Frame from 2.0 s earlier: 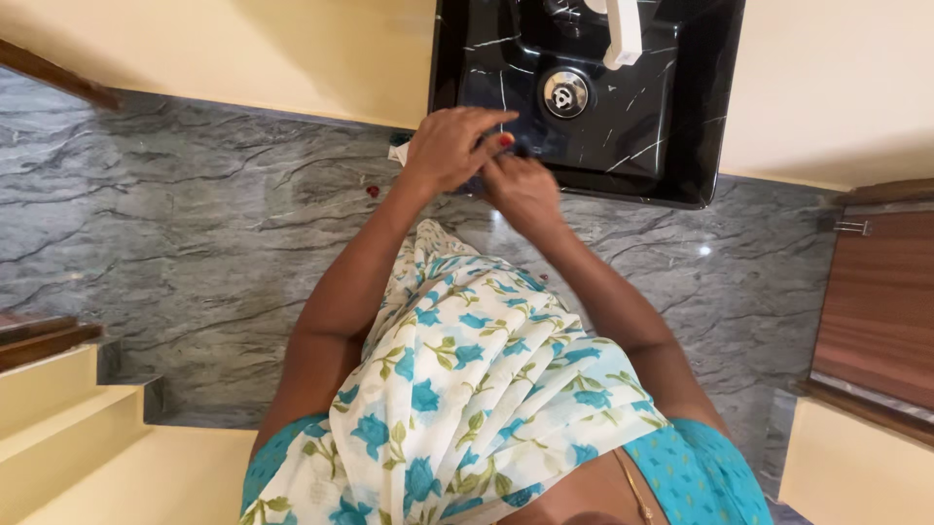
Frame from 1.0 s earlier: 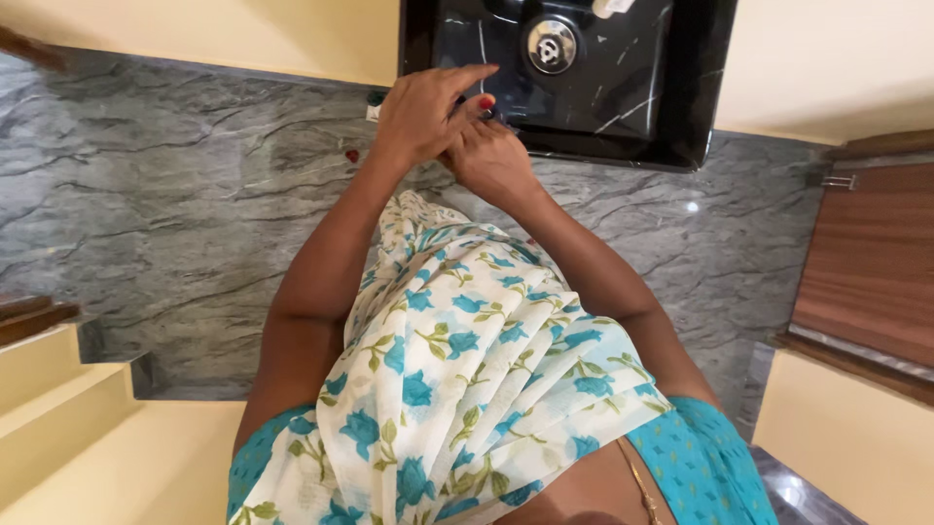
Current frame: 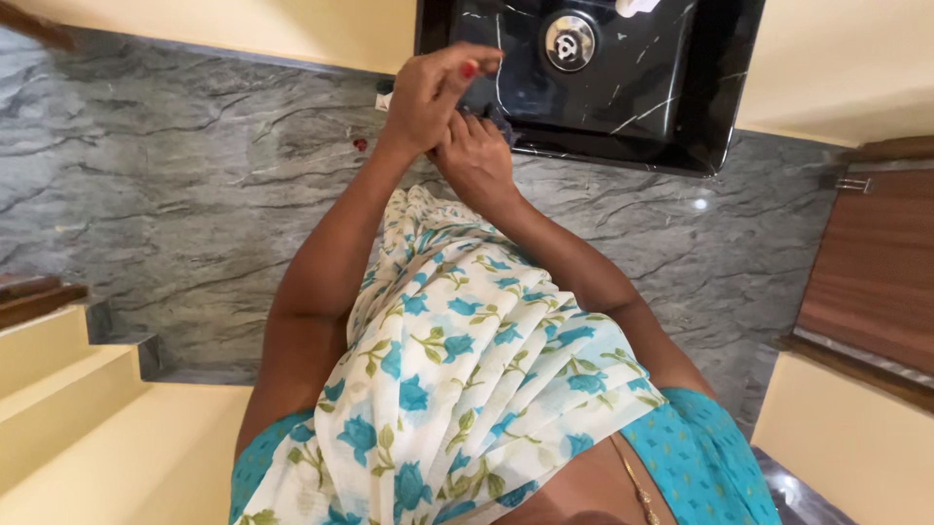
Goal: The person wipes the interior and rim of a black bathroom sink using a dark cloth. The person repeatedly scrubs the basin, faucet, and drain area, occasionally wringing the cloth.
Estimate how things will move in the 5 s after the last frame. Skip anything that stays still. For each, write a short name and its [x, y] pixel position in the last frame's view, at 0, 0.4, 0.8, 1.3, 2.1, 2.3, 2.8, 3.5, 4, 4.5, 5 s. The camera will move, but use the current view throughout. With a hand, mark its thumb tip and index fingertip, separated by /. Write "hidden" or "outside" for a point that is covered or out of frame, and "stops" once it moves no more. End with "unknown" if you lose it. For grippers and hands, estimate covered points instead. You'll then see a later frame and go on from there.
dark dotted cloth: [492, 125] [601, 141] [554, 136] [536, 114] [584, 128] [575, 126] [549, 138] [568, 139] [686, 148] [713, 36] outside
left hand: [474, 66]/[497, 55] [502, 86]/[500, 69] [507, 84]/[505, 75] [531, 111]/[548, 71] outside outside/[680, 509] [561, 106]/[533, 69] [562, 112]/[534, 83] [572, 126]/[540, 89] [575, 139]/[543, 102] [583, 121]/[547, 98]
right hand: [429, 146]/[439, 130] [596, 168]/[616, 134] [556, 169]/[568, 135] [520, 151]/[561, 133] [572, 153]/[613, 125] [562, 158]/[602, 130] [550, 148]/[565, 131] [574, 159]/[587, 136] [685, 144]/[753, 116] [700, 28]/[763, 12] outside

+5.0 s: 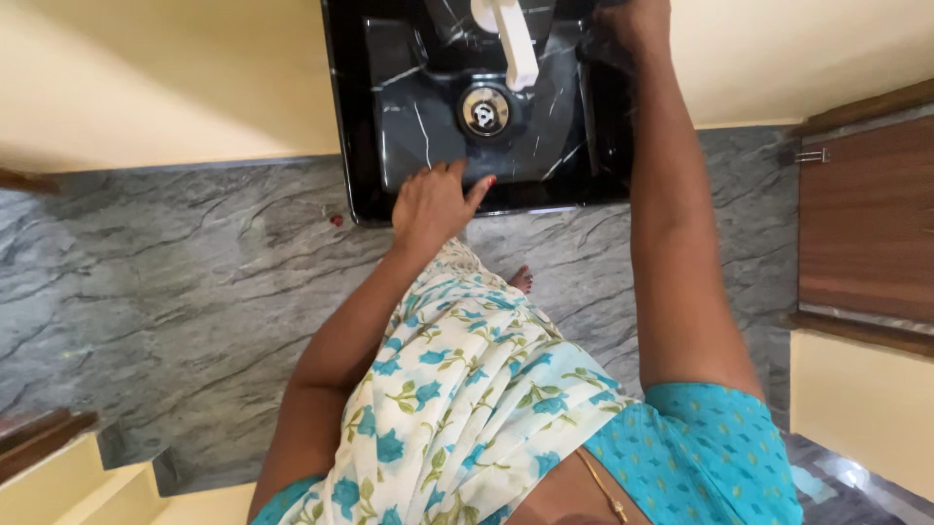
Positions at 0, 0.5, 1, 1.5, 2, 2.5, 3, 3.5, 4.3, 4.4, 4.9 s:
dark dotted cloth: [601, 38] [624, 98] [623, 143] [529, 180] [477, 199] [425, 197] [342, 203] [369, 212] [263, 192] [285, 199] [310, 180]
left hand: [492, 180]/[460, 166] [491, 168]/[463, 159] [495, 172]/[466, 165] [492, 177]/[472, 133] [449, 207]/[448, 193] [476, 217]/[468, 201] [339, 222]/[322, 209] [379, 235]/[350, 213] [208, 214]/[249, 181] [212, 206]/[263, 169] [244, 186]/[239, 160]
right hand: [595, 16]/outside [606, 114]/[626, 116] [617, 144]/[618, 123] [480, 182]/[487, 179] [513, 188]/[515, 180] [474, 167]/[474, 151] [444, 170]/[446, 158] [422, 191]/[423, 174] [420, 216]/[409, 194] [374, 225]/[348, 184] [326, 160]/[320, 150]

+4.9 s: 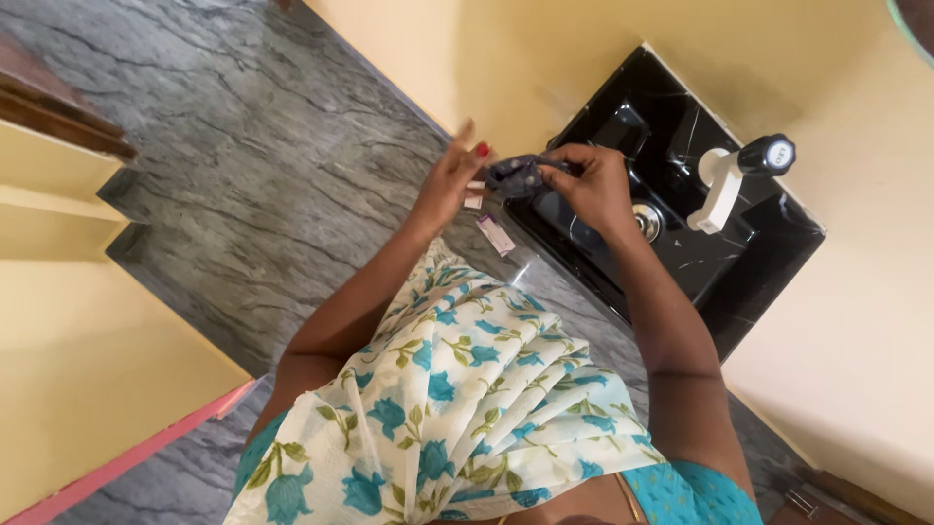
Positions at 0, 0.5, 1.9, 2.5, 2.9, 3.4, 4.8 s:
dark dotted cloth: [518, 175] [539, 158] [582, 122] [625, 45] [612, 91] [623, 138] [612, 131]
left hand: [482, 142]/[479, 122] [520, 147]/[522, 147] [564, 163]/[557, 139] [607, 92]/[601, 52] [574, 137]/[578, 80] [557, 176]/[562, 120] [578, 171]/[564, 120]
right hand: [543, 172]/[544, 163] [544, 176]/[541, 169] [571, 161]/[564, 145] [613, 83]/[625, 43] [609, 135]/[636, 102] [583, 126]/[616, 94] [597, 171]/[597, 138]

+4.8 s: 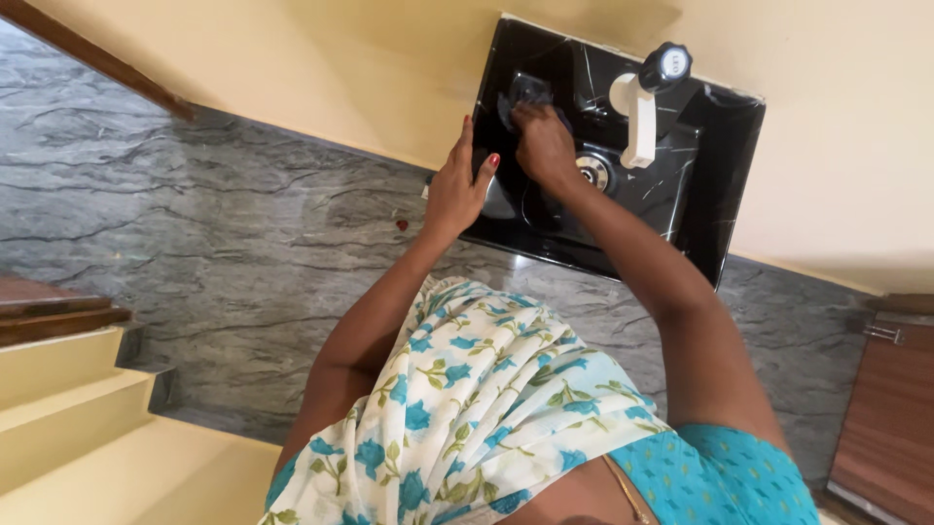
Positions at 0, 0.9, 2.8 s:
dark dotted cloth: [525, 99] [686, 101] hidden
left hand: [496, 158]/[464, 114] [503, 166]/[462, 111] [463, 152]/[442, 98]
right hand: [527, 144]/[515, 111] [661, 139]/[651, 111] [599, 88]/[607, 85]

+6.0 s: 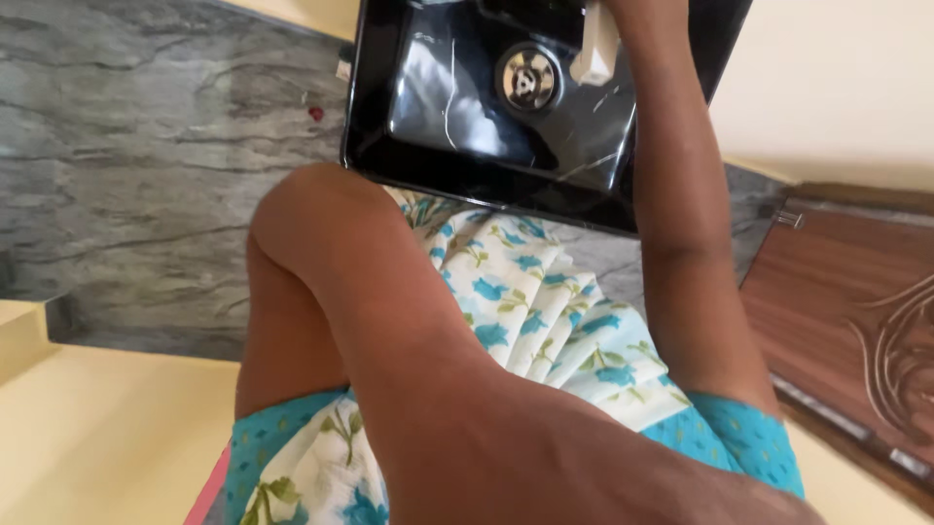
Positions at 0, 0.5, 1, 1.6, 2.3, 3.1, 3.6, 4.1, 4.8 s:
dark dotted cloth: hidden hidden hidden outside [584, 6] outside outside [493, 15] [518, 13]
left hand: [594, 385]/[661, 350] [582, 235]/[639, 220] outside outside outside [465, 24]/[464, 26] outside outside outside

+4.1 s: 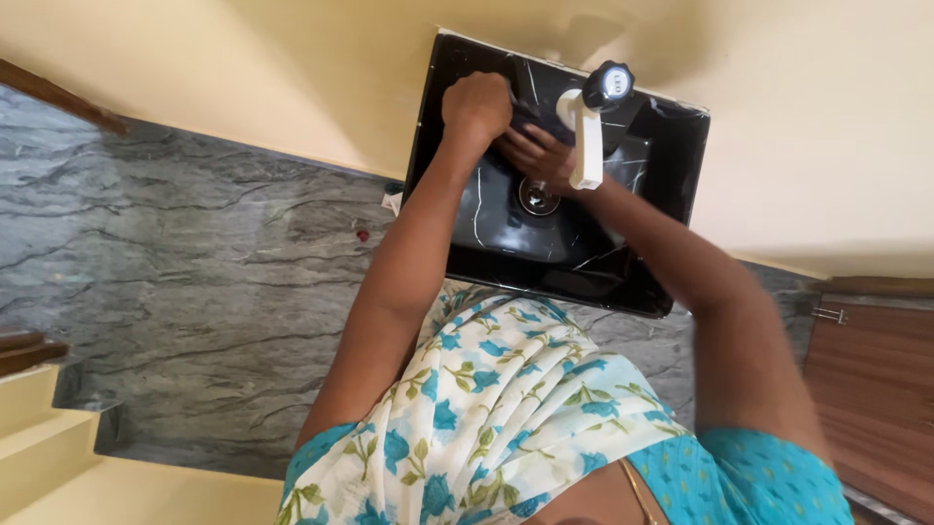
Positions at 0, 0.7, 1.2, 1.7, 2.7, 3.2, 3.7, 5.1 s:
dark dotted cloth: [528, 117] [549, 113] [613, 141] [568, 146] [637, 144] [677, 120] [621, 187] [620, 252]
left hand: [496, 98]/[495, 101] [512, 104]/[509, 107] [519, 103]/[506, 96] [517, 104]/[502, 76] [523, 111]/[509, 86] stops
right hand: [531, 163]/[510, 143] [523, 161]/[505, 145] [593, 174]/[569, 160] [550, 186]/[536, 162] [649, 129]/[660, 100] [660, 130]/[685, 118] [630, 208]/[620, 195] [627, 265]/[630, 261]

